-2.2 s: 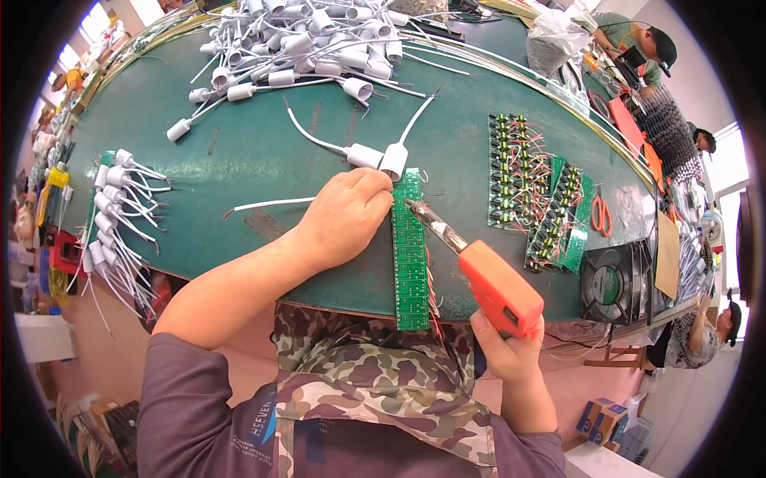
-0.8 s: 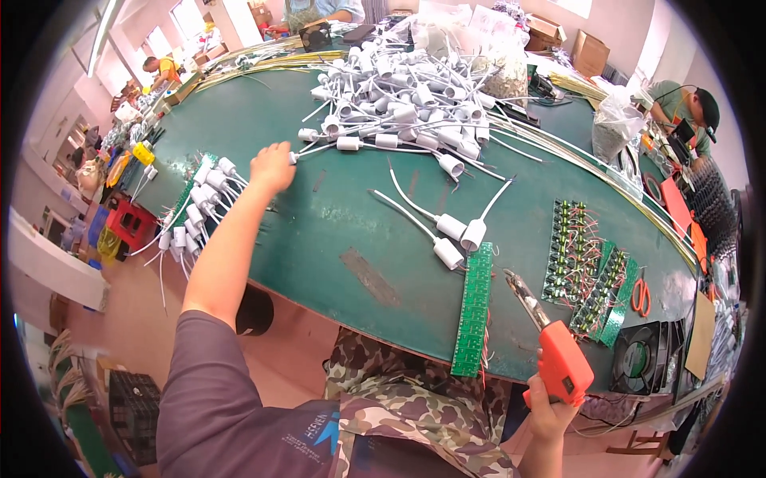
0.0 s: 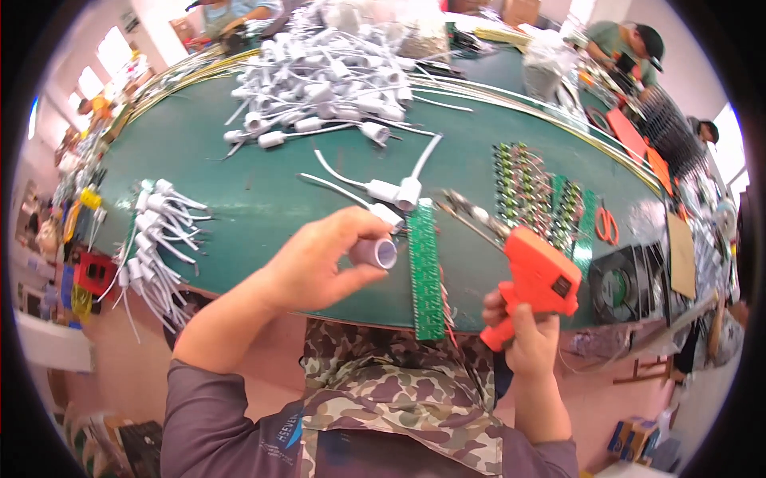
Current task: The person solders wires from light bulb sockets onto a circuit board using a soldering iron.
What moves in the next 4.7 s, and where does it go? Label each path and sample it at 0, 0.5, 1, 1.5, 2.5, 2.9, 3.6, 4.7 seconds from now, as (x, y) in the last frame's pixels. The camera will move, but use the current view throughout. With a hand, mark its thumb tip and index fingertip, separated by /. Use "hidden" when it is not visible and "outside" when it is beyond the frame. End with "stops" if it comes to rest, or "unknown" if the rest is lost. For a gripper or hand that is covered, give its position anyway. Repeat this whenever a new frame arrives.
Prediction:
orange soldering gun: (535, 265) (499, 240) (503, 239) (478, 250) (471, 265) (480, 254) (503, 265) (530, 277)
white bulb socket with wire: (373, 252) (449, 291) (454, 292) (450, 291) (433, 300) (410, 292) (384, 247) (389, 229)
left hand: (375, 271)/(383, 231) (442, 309)/(444, 281) (440, 307)/(441, 292) (440, 307)/(454, 266) (443, 311)/(454, 289) (426, 307)/(423, 297) (389, 260)/(391, 253) (390, 246)/(395, 240)
right hand: (508, 306)/(505, 283) (463, 294)/(476, 259) (466, 292)/(474, 272) (463, 284)/(496, 255) (444, 310)/(480, 276) (445, 297)/(462, 274) (463, 308)/(478, 277) (492, 323)/(502, 288)

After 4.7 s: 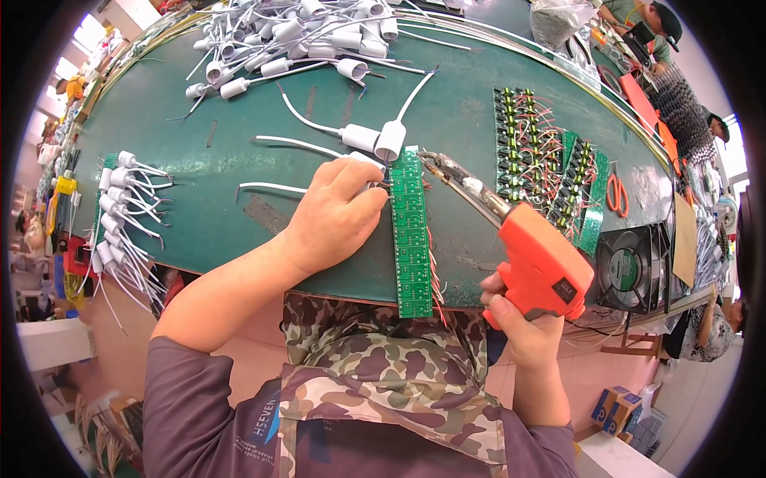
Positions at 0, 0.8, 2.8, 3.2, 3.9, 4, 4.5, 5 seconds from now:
orange soldering gun: (539, 253) (511, 270) (503, 271) (504, 272) (498, 272) (495, 271) (486, 274) (487, 275)
right hand: (491, 303)/(504, 262) (485, 314)/(496, 278) (478, 316)/(493, 284) (481, 317)/(496, 286) (476, 317)/(492, 282) stops

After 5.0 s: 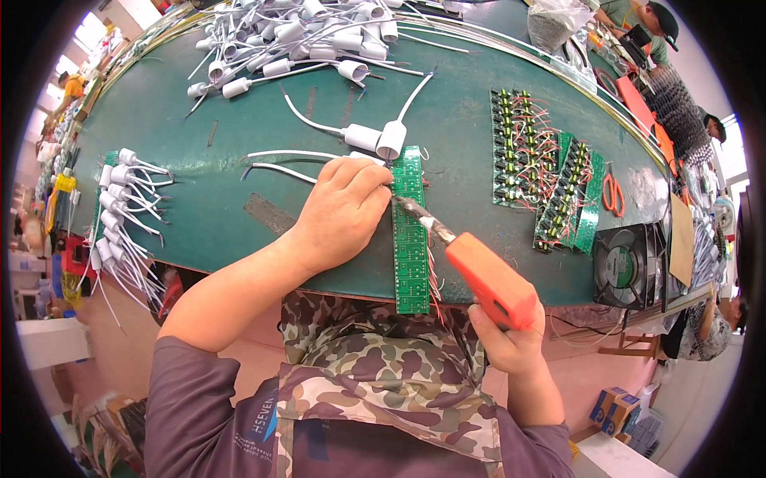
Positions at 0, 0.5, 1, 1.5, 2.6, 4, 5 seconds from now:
orange soldering gun: (485, 272) (513, 275) (515, 275) (536, 274) (555, 268) (522, 282) (493, 281)
white bulb socket with wire: (370, 189) (371, 188) (376, 184) (376, 194) (394, 170) stops
white bulb socket with wire: (235, 88) (235, 88) (235, 88) (235, 88) (242, 93) (360, 212) (363, 212)
left hand: (380, 207)/(382, 194) (380, 203)/(385, 195) (376, 208)/(384, 192) (347, 196)/(363, 184) (241, 100)/(235, 83) (378, 221)/(383, 209) (380, 218)/(378, 211)
right hand: (473, 313)/(490, 274) (484, 315)/(502, 286) (489, 316)/(507, 287) (504, 313)/(522, 289) (524, 308)/(547, 270) (493, 321)/(513, 294) (476, 321)/(489, 292)

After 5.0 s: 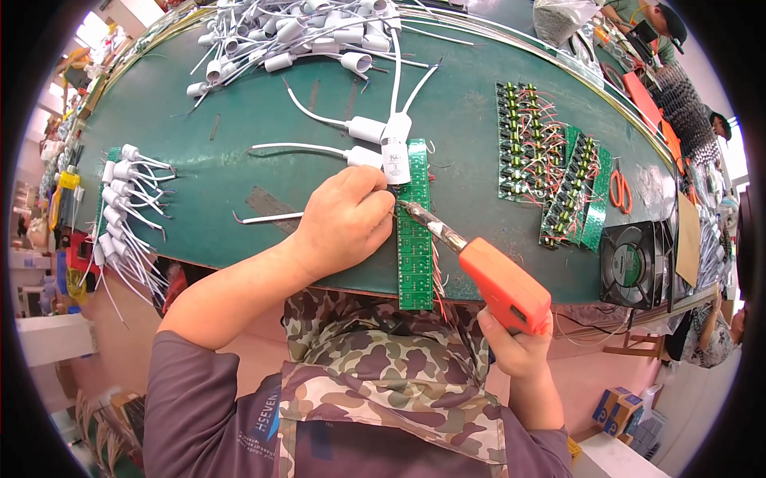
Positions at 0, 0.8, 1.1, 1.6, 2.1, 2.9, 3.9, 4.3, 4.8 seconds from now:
orange soldering gun: (498, 277) (510, 284) (520, 283) (515, 282) (506, 280) (495, 276) (504, 278) stops
right hand: (480, 317)/(494, 289) (487, 321)/(503, 289) (498, 317)/(511, 289) (491, 322)/(510, 288) (485, 321)/(507, 282) (479, 316)/(494, 287) (484, 319)/(503, 282) stops

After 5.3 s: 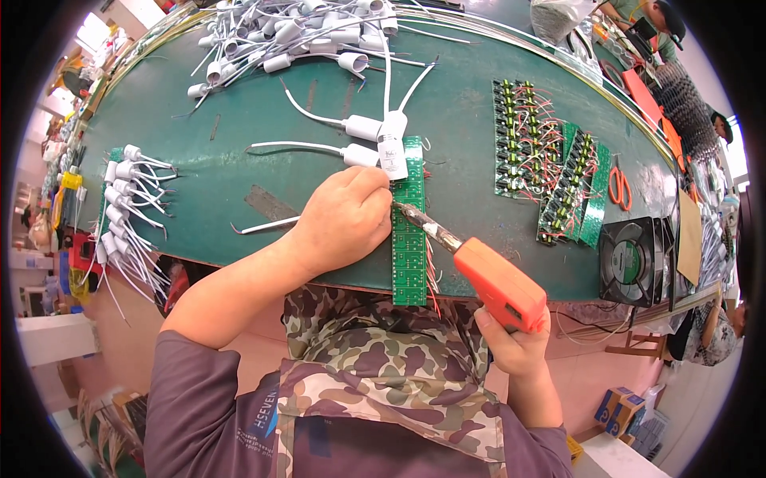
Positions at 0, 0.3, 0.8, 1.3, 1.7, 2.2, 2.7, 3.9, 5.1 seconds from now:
orange soldering gun: (493, 276) (494, 277) (520, 281) (507, 279) (497, 277) (506, 277) (516, 281) (528, 282) (545, 273)
white bulb socket with wire: (365, 201) (367, 200) (366, 202) (367, 202) (367, 200) (367, 200) (367, 202) (365, 198) (366, 185)
left hand: (381, 211)/(379, 207) (383, 211)/(379, 207) (386, 212)/(383, 204) (386, 213)/(384, 203) (386, 212)/(382, 205) (386, 211)/(383, 204) (386, 213)/(383, 204) (367, 222)/(381, 195) (280, 74)/(277, 60)
right hand: (476, 318)/(493, 284) (476, 317)/(496, 282) (491, 321)/(507, 294) (485, 319)/(501, 288) (482, 312)/(494, 283) (485, 316)/(499, 288) (495, 314)/(509, 287) (499, 317)/(517, 291) (514, 307)/(533, 278)

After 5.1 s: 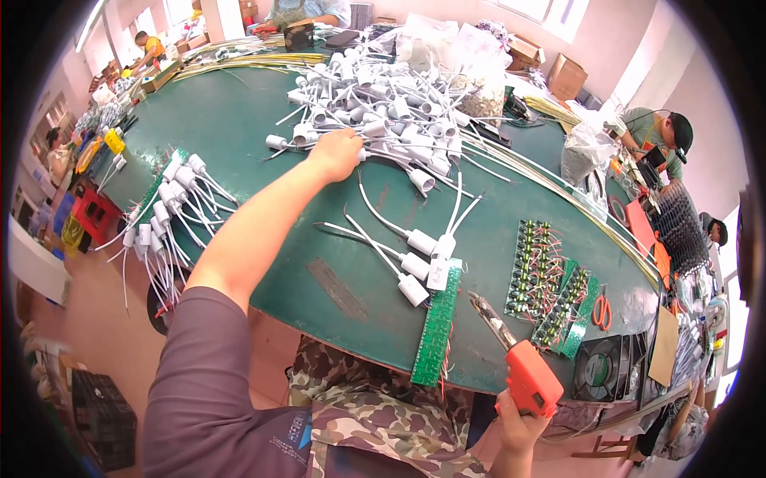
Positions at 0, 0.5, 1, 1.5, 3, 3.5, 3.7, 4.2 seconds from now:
orange soldering gun: (530, 374) (530, 380) (530, 382) (511, 327) (500, 346) (532, 373) (522, 376) (492, 385)
white bulb socket with wire: (356, 153) (194, 48) (390, 307) (452, 355) (415, 338) (410, 310) stops
left hand: (353, 161)/(354, 146) (196, 48)/(191, 37) (388, 316)/(398, 296) (446, 370)/(457, 348) (407, 351)/(425, 340) (404, 321)/(415, 314) stops
right hand: (502, 398)/(520, 377) (498, 405)/(519, 383) (498, 408)/(516, 384) (470, 364)/(491, 338) (456, 380)/(472, 360) (497, 407)/(513, 374) (489, 410)/(506, 378) (468, 411)/(483, 390)

